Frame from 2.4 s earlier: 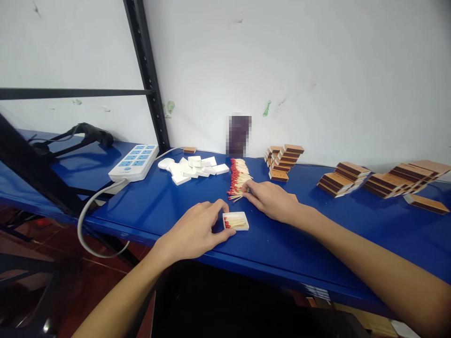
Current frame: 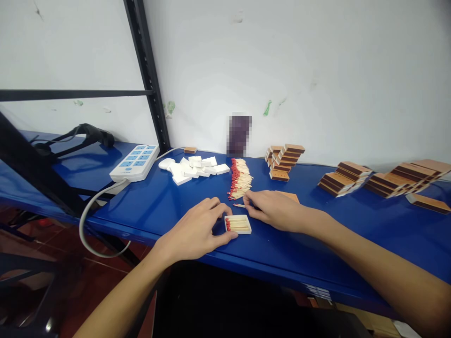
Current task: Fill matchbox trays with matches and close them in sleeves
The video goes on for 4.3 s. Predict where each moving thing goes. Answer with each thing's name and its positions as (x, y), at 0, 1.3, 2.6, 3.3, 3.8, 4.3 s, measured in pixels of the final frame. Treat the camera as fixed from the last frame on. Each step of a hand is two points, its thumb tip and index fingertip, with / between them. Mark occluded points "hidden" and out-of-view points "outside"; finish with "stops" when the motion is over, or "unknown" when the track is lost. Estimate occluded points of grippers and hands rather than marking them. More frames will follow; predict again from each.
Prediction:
right hand: (248, 206)/(253, 211) (244, 197)/(243, 201) (231, 218)/(241, 223) (248, 199)/(241, 199) (239, 198)/(239, 199) (235, 208)/(243, 213)

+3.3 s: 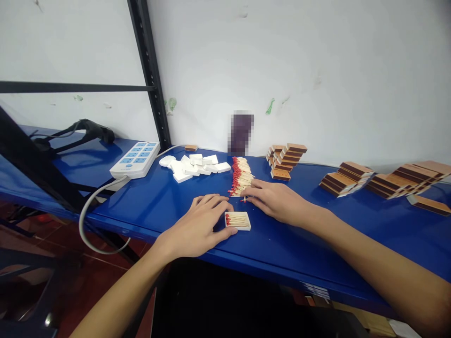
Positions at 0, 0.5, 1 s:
right hand: (250, 197)/(242, 197) (240, 196)/(240, 197) (237, 206)/(244, 211)

